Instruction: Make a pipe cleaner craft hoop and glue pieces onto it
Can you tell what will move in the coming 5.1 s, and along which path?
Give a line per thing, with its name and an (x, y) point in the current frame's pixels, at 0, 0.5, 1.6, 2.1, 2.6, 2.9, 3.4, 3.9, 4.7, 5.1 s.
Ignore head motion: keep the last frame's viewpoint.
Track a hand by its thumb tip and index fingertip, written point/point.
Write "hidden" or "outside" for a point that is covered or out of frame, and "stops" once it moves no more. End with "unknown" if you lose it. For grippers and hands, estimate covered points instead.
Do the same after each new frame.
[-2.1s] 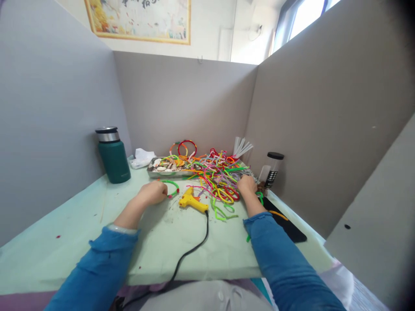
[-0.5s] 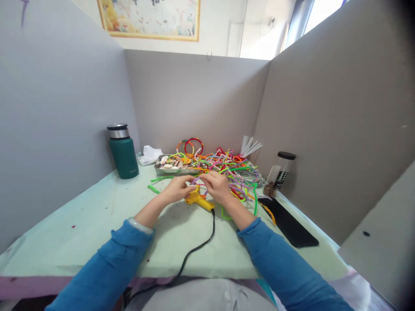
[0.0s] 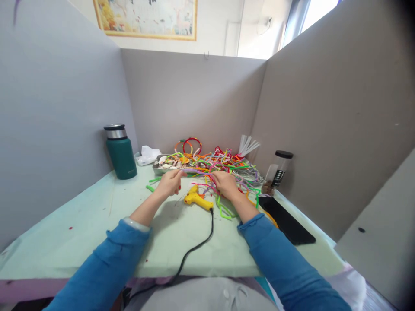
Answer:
long purple pipe cleaner: (198, 173) (202, 174) (198, 178) (208, 175) (205, 177) (205, 173) (208, 176) (216, 181) (217, 171) (218, 169)
small scissors: hidden hidden hidden hidden (228, 185) (227, 179) (207, 181) (199, 179) stops
yellow pipe cleaner: hidden hidden hidden hidden (228, 195) (230, 188) (217, 195) (211, 193) (211, 192) (208, 194)
right hand: (212, 176)/(211, 176) (225, 173)/(223, 174) (209, 175)/(208, 178) (226, 164)/(223, 170) (229, 191)/(229, 185) (225, 184)/(226, 178) (211, 194)/(207, 181) (201, 190)/(197, 181) (196, 187)/(197, 190) (195, 189)/(196, 187)

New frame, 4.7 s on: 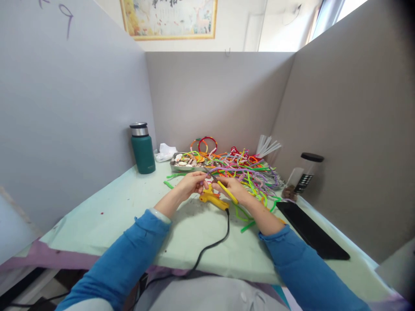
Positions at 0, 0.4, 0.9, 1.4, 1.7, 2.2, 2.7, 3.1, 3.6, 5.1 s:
short purple pipe cleaner piece: hidden hidden hidden (206, 177) (199, 173) (211, 179) stops
small scissors: (213, 177) (212, 178) (212, 178) (225, 176) (242, 183) hidden hidden hidden hidden hidden
yellow pipe cleaner: (228, 192) (224, 193) (225, 193) (230, 187) (238, 188) hidden hidden hidden hidden hidden
left hand: (208, 176)/(209, 178) (209, 178)/(209, 180) (210, 177)/(209, 180) (208, 176)/(208, 179) (201, 172)/(202, 174) (213, 181)/(210, 186) (213, 183)/(213, 187) (211, 182)/(212, 185) (210, 183)/(212, 183) (215, 179)/(210, 181)
right hand: (213, 185)/(213, 188) (211, 187)/(211, 185) (212, 186)/(217, 189) (220, 180)/(224, 181) (244, 185)/(243, 183) (219, 178)/(215, 173) (215, 181)/(213, 182) (216, 180)/(213, 183) (215, 184)/(213, 185) (216, 176)/(213, 179)

